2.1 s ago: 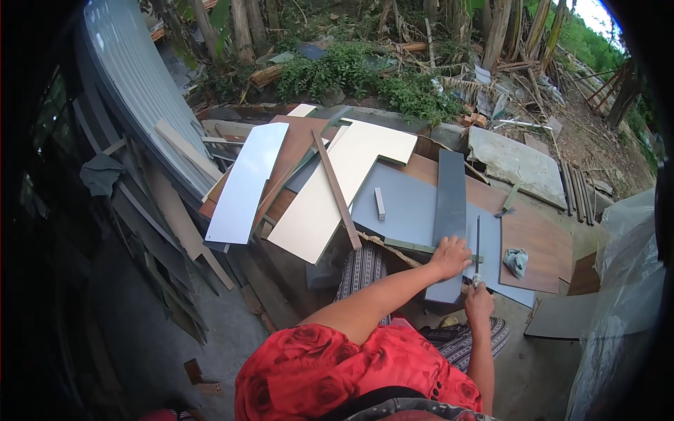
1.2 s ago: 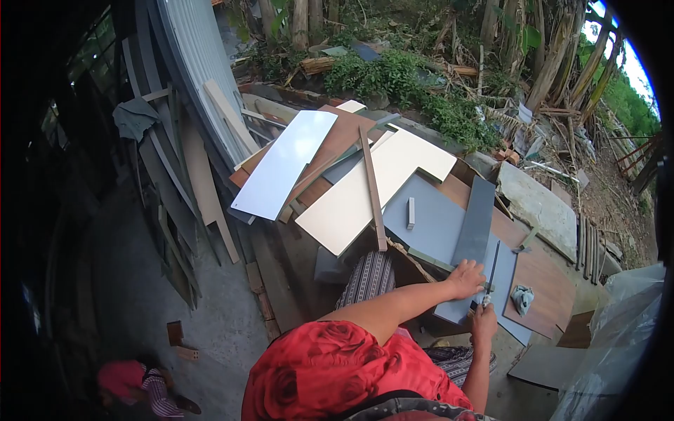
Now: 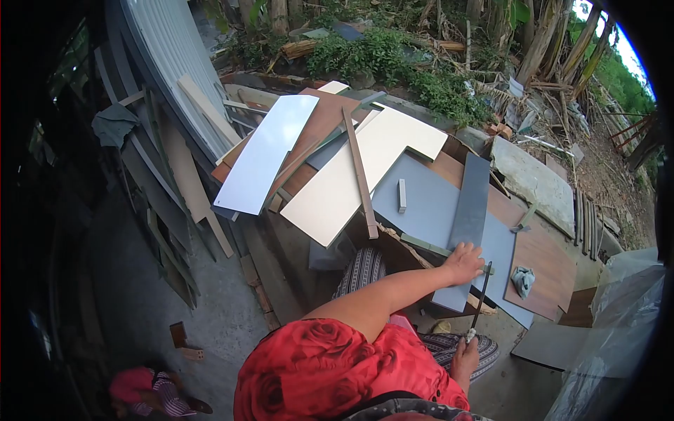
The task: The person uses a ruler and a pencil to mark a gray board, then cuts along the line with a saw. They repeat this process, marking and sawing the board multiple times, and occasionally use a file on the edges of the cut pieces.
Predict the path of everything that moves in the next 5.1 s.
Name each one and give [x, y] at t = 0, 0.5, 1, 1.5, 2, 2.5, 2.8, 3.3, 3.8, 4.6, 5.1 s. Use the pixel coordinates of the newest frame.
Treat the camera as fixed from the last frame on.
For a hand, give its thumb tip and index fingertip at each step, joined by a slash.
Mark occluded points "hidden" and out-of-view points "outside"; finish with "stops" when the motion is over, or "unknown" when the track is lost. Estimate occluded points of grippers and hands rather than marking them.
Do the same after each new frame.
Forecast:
metal file with cloth-wrapped handle: [476, 318] [487, 281] [480, 312] [476, 315] [488, 275] [478, 308] [485, 289] [478, 331] [502, 320] [500, 335] [499, 343]
left hand: [479, 274]/[477, 266] [479, 274]/[478, 266] [478, 270]/[479, 261] [479, 271]/[478, 263] [479, 270]/[478, 262] [479, 270]/[477, 262] [479, 265]/[478, 258] [478, 266]/[476, 258] [542, 367]/[546, 357] [555, 361]/[566, 348] [482, 269]/[483, 259]
right hand: [462, 339]/[467, 343] [477, 300]/[482, 305] [467, 334]/[473, 340] [464, 336]/[468, 342] [480, 293]/[485, 298] [466, 329]/[471, 334] [476, 307]/[482, 311] [463, 352]/[464, 358] [478, 349]/[475, 352] [482, 353]/[476, 354] [484, 354]/[477, 357]

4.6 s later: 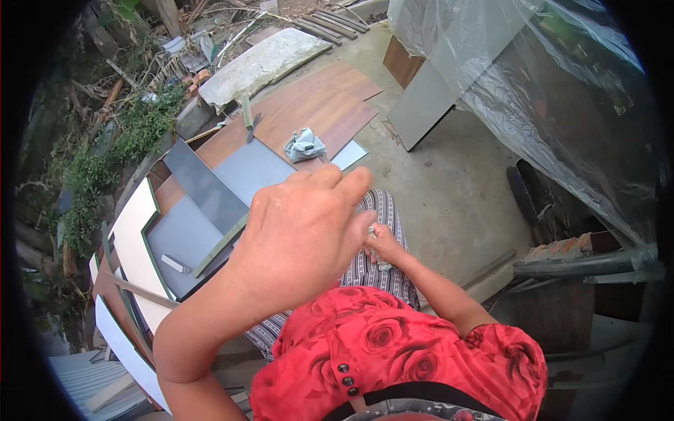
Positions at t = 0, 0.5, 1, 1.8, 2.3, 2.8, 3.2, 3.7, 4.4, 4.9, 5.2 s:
metal file with cloth-wrapped handle: [347, 203] [358, 206] [355, 205] [324, 217] [288, 222] [288, 222] [290, 226] [258, 205] [258, 204] [301, 231] [254, 202]
short notched green-gray strip: [232, 234] [233, 235] [231, 239] [228, 244] [228, 244] [224, 246] [223, 248] stops
left hand: [365, 216]/[361, 180] [259, 207]/[252, 201] [268, 199]/[255, 203] [252, 203]/[247, 202] [251, 204]/[248, 202] [251, 206]/[248, 206] [253, 206]/[249, 207] [254, 209]/[248, 207] [254, 218]/[247, 215] stops
right hand: [357, 234]/[359, 238] [362, 230]/[363, 237] [361, 232]/[362, 237] [336, 241]/[346, 236] [301, 240]/[315, 234] [303, 241]/[315, 233] [305, 246]/[318, 239] [271, 221]/[284, 215] [272, 222]/[285, 216] [318, 252]/[329, 245] [268, 219]/[281, 212]

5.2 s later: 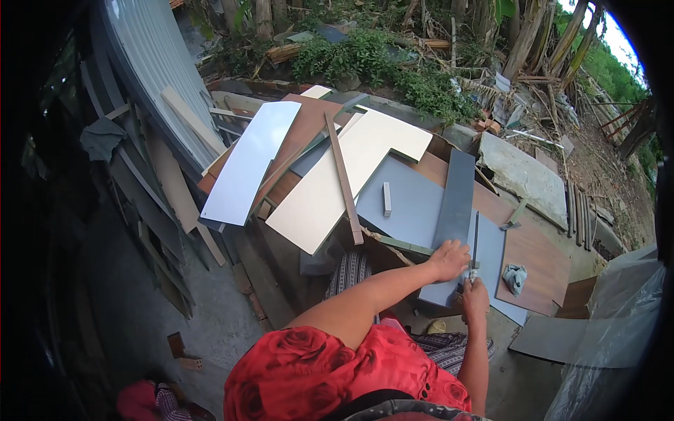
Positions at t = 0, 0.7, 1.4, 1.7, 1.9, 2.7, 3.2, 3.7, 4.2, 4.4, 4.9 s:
metal file with cloth-wrapped handle: [474, 263] [473, 271] [472, 286] [470, 294] [465, 309] [466, 305] [469, 290] [472, 269] [471, 279] [474, 263] [470, 282]
right hand: [466, 281]/[471, 287] [466, 288]/[471, 296] [465, 301]/[470, 308] [461, 312]/[466, 320] [456, 328]/[461, 335] [457, 323]/[461, 330] [459, 309]/[464, 314] [465, 284]/[470, 292] [463, 295]/[469, 302] [466, 278]/[471, 286] [462, 298]/[467, 305]

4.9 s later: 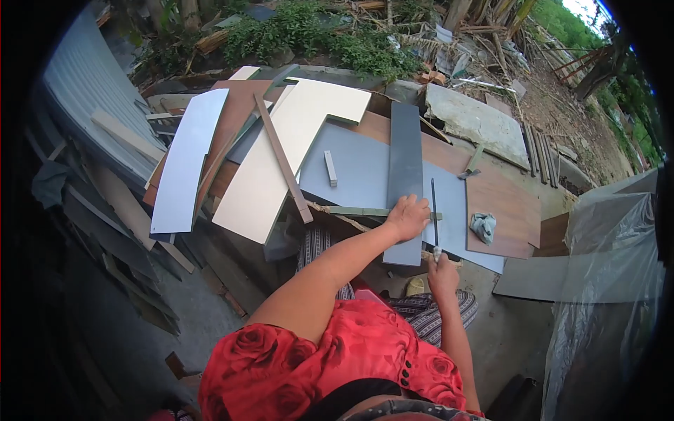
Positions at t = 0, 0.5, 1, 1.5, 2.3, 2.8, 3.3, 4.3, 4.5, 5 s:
metal file with cloth-wrapped handle: [436, 239] [434, 287] [442, 250] [435, 269] [435, 274] [436, 232] [436, 219] [435, 251] [437, 266] [435, 257]
right hand: [430, 257]/[438, 263] [429, 306]/[437, 311] [435, 270]/[441, 277] [428, 289]/[436, 294] [428, 294]/[436, 299] [430, 251]/[438, 256] [431, 236]/[438, 243] [428, 271]/[435, 276] [428, 286]/[435, 290] [428, 277]/[435, 282]

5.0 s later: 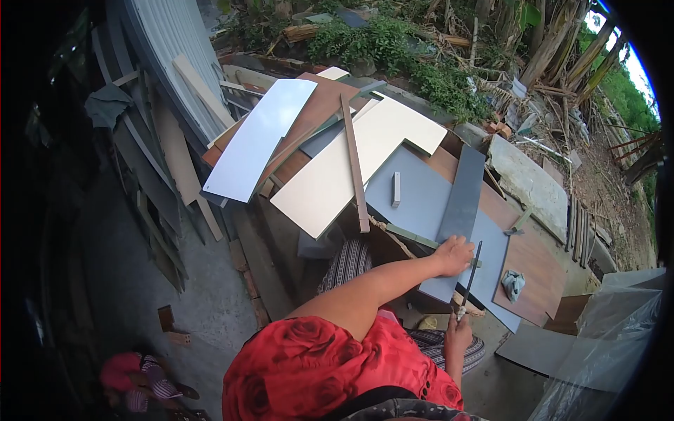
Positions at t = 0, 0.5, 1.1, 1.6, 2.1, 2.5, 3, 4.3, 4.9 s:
metal file with cloth-wrapped handle: [464, 299] [474, 282] [459, 300] [458, 298] [465, 271] [464, 323] [479, 273] stops
short notched green-gray strip: [434, 245] [433, 244] [435, 246] [435, 243] [435, 244] [436, 246] [407, 244] [448, 272] [460, 272]
left hand: [466, 264]/[464, 259] [465, 262]/[464, 256] [468, 265]/[468, 258] [466, 260]/[466, 254] [468, 260]/[468, 253] [471, 256]/[468, 250] [421, 195]/[427, 202] [441, 230]/[442, 219] [458, 236]/[468, 221]
right hand: [453, 315]/[456, 322] [465, 297]/[469, 304] [455, 315]/[459, 323] [455, 313]/[459, 322] [465, 285]/[469, 293] [458, 341]/[461, 349] [496, 287]/[500, 286] [450, 317]/[459, 302] [450, 323]/[454, 310]

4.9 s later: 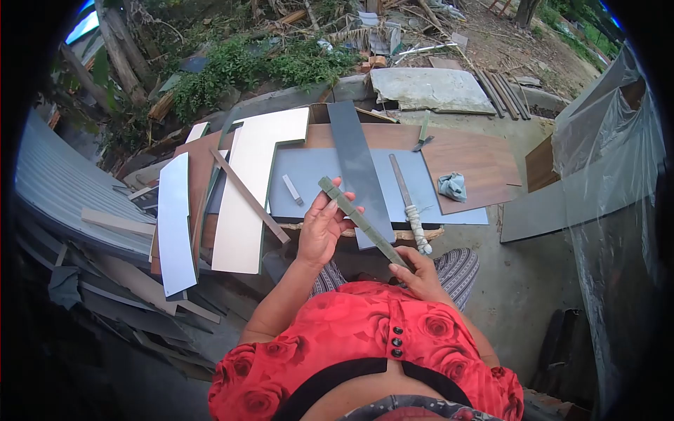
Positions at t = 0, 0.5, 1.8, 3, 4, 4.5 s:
short notched green-gray strip: [363, 225] [354, 229] [471, 173] [465, 180] stops
long brown strip with green edges: [247, 196] [247, 196] [247, 196] [243, 196] [260, 161] [314, 185]
left hand: [332, 202]/[337, 182] [310, 210]/[321, 193] [297, 237]/[299, 228] [264, 215]/[245, 207] [260, 236]/[256, 225] [267, 238]/[262, 220]
right hand: [392, 269]/[392, 254] [389, 267]/[392, 251] [477, 197]/[480, 190] [453, 269]/[458, 269] stops

